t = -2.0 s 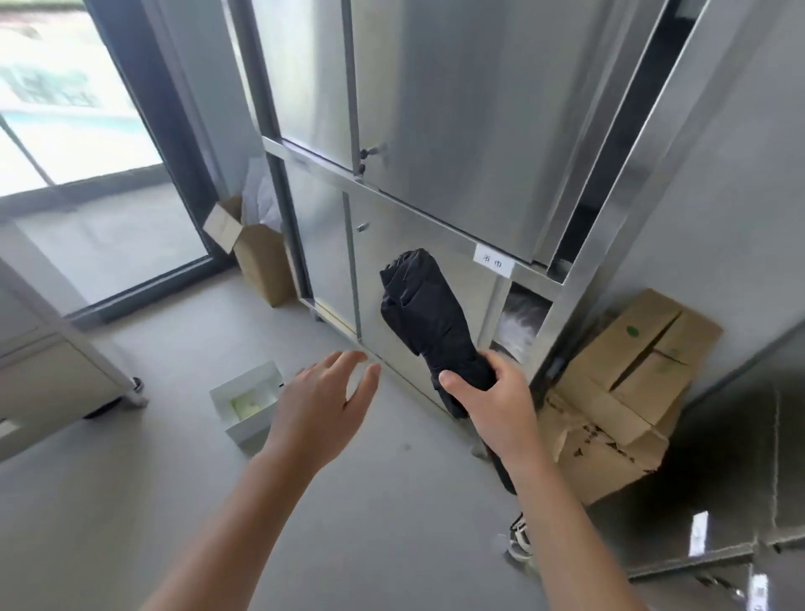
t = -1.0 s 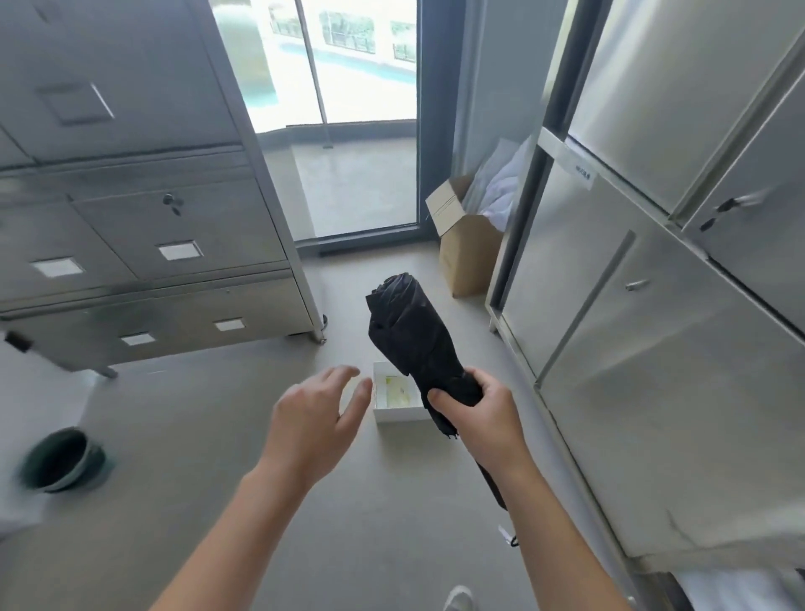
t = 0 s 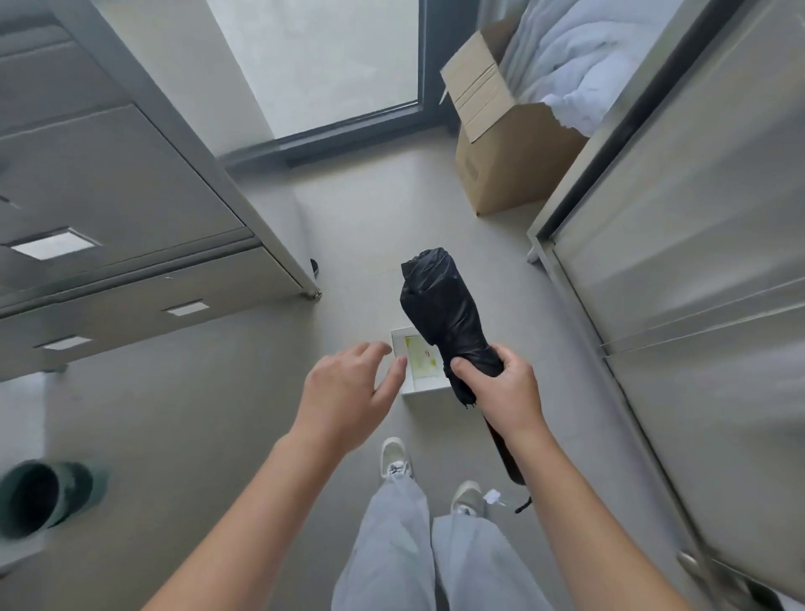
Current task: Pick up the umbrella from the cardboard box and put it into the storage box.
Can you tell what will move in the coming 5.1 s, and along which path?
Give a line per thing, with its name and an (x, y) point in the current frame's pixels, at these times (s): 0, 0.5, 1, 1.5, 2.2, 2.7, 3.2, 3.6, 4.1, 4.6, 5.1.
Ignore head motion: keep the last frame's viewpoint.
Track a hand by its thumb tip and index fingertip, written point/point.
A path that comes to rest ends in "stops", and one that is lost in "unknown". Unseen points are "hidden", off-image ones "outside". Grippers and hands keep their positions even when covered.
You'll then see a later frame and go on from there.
black folded umbrella: (455, 330) (445, 395) (440, 382) (441, 342) (452, 320) (434, 341) (442, 344) (436, 345) (435, 359) (442, 367) (442, 371)
left hand: (400, 359)/(390, 356) (412, 396)/(406, 401) (413, 391)/(408, 393) (431, 343)/(427, 340) (424, 332)/(418, 327) (397, 352)/(391, 347) (406, 358)/(401, 353) stops
right hand: (456, 365)/(467, 367) (448, 417)/(455, 420) (440, 399)/(445, 402) (443, 357)/(447, 357) (455, 333)/(459, 330) (445, 351)/(441, 343) (448, 350)/(442, 341) (440, 350)/(435, 341) (441, 364)/(438, 357) (449, 372)/(449, 366) (450, 374)/(451, 369)

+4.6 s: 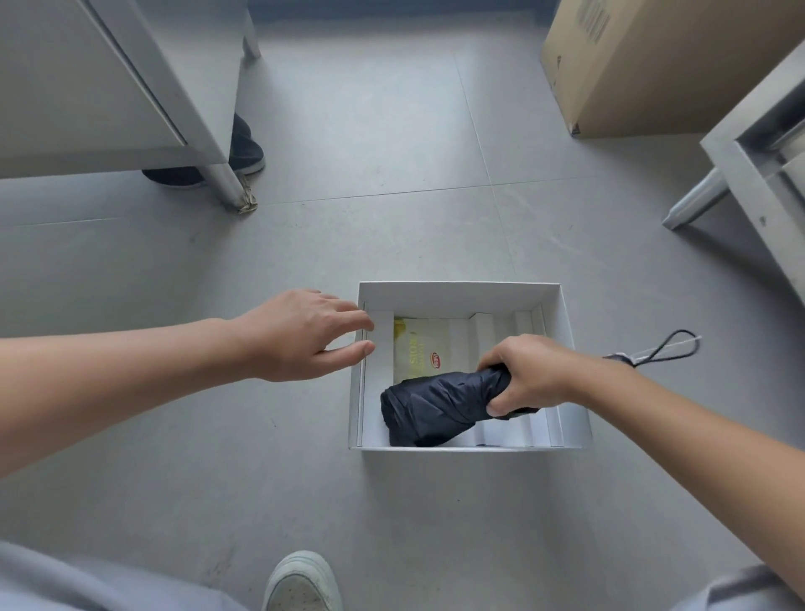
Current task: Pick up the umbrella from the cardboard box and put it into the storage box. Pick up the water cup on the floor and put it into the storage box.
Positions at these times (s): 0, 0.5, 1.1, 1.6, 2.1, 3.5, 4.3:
black folded umbrella: (475, 394) (475, 403) (499, 399) stops
left hand: (375, 342)/(374, 328) (373, 345)/(374, 328) (385, 333)/(382, 317) (479, 207)/(457, 198) (689, 180)/(639, 173) unknown
right hand: (497, 410)/(495, 395) (497, 417)/(500, 403) (459, 353)/(469, 343) (507, 210)/(523, 185) (715, 232)/(728, 212) unknown

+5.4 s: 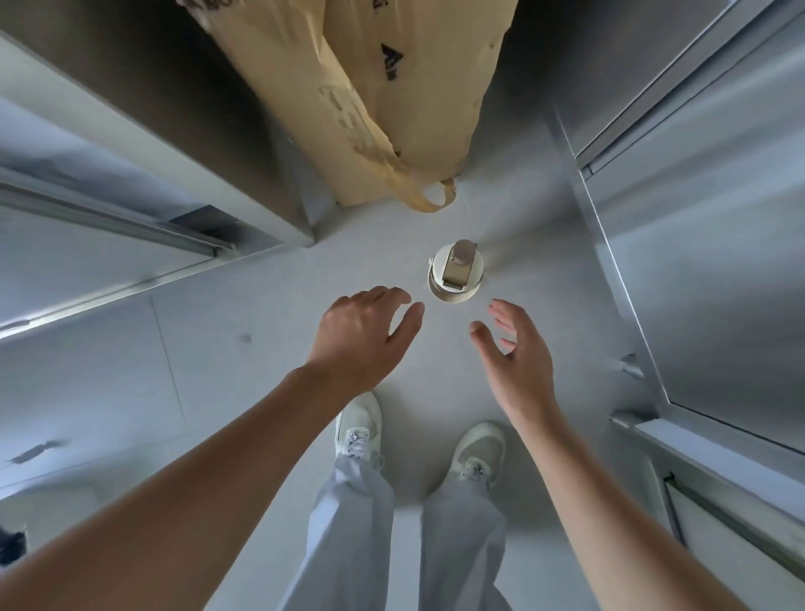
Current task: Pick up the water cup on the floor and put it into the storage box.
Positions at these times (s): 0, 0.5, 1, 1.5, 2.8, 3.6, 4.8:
left hand: (413, 306)/(404, 306) (419, 345)/(411, 340) (405, 354)/(398, 347) (413, 314)/(411, 301) (386, 311)/(384, 298) unknown
right hand: (474, 323)/(490, 303) (467, 343)/(486, 326) (442, 362)/(462, 337) (448, 309)/(470, 286) (429, 314)/(456, 294) unknown

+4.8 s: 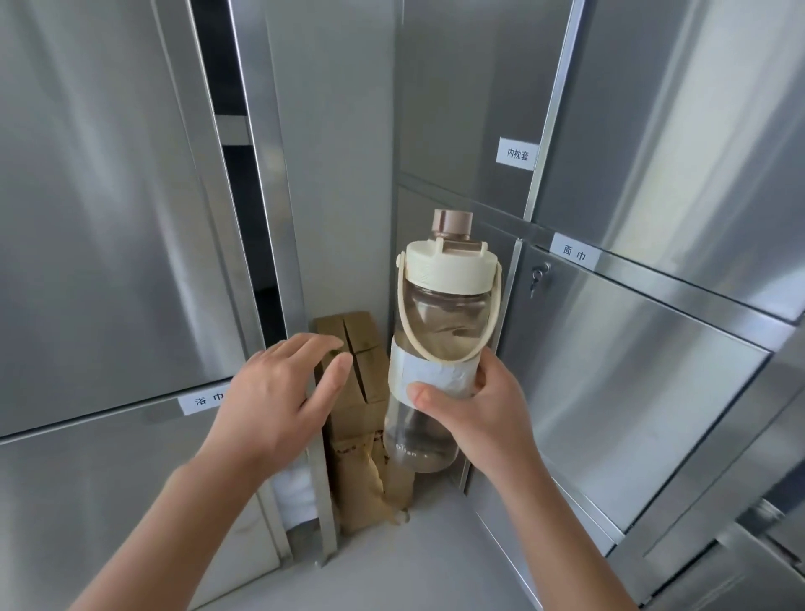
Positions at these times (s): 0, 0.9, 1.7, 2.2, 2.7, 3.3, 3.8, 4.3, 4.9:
clear water bottle with white lid: (440, 343) (191, 522) hidden hidden hidden outside outside outside outside
left hand: (343, 356)/(344, 347) outside unknown
right hand: (413, 396)/(437, 359) (196, 599)/(206, 529) unknown

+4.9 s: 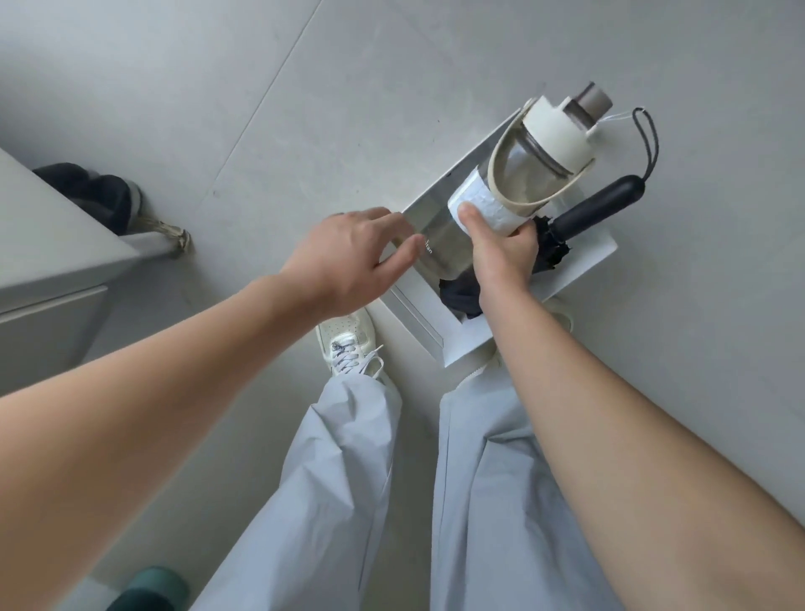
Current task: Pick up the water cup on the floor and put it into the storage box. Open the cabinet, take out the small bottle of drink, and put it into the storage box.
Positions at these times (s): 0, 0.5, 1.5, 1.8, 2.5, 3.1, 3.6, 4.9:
clear water bottle with white lid: (509, 183) (493, 185) (490, 177) (489, 176) (517, 200) stops
left hand: (418, 235)/(413, 241) (401, 209)/(390, 218) (399, 232)/(391, 240) (399, 227)/(391, 236) (472, 149)/(432, 151) unknown
right hand: (459, 206)/(493, 209) (441, 216)/(486, 206) (445, 213)/(493, 199) (451, 217)/(490, 202) (589, 158)/(609, 119) unknown

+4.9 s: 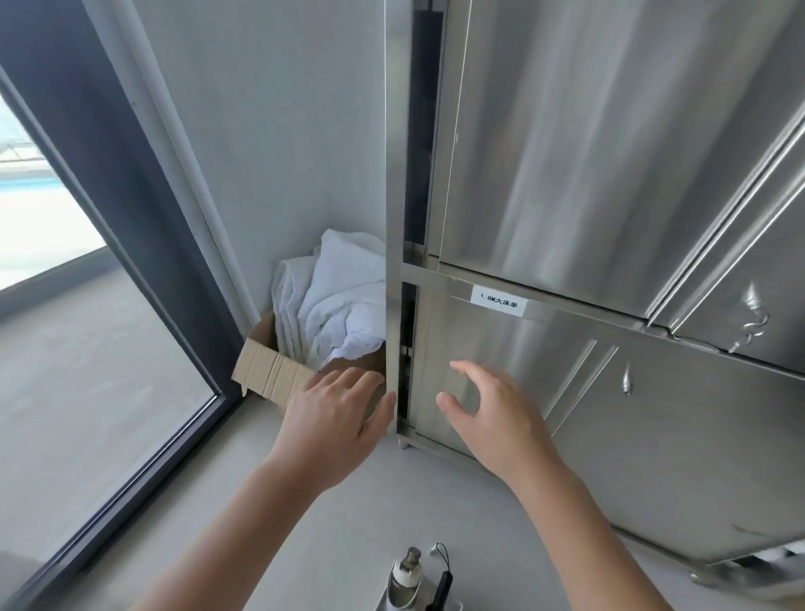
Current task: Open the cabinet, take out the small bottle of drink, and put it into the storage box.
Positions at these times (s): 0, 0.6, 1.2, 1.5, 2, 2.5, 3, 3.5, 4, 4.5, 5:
stainless steel sliding cabinet door: (597, 149) (597, 149) (597, 149) (597, 149) (639, 64) (682, 62) (736, 57) (747, 72) (753, 80) (691, 88) (610, 89)
left hand: (388, 391)/(375, 396) (432, 250)/(422, 261) (401, 216)/(403, 229) (409, 207)/(413, 216) (445, 186)/(437, 155) (470, 187)/(466, 160) (505, 194)/(507, 167) (512, 208)/(517, 191) (450, 161)/(459, 155) (402, 174)/(408, 172) (367, 185)/(373, 186)
right hand: (443, 390)/(453, 359) (471, 263)/(479, 246) (431, 214)/(449, 204) (436, 211)/(455, 201) (467, 207)/(486, 193) (498, 208)/(520, 197) (531, 221)/(557, 208) (555, 227)/(583, 216) (502, 201)/(526, 187) (469, 200)/(488, 169) (397, 199)/(421, 161)

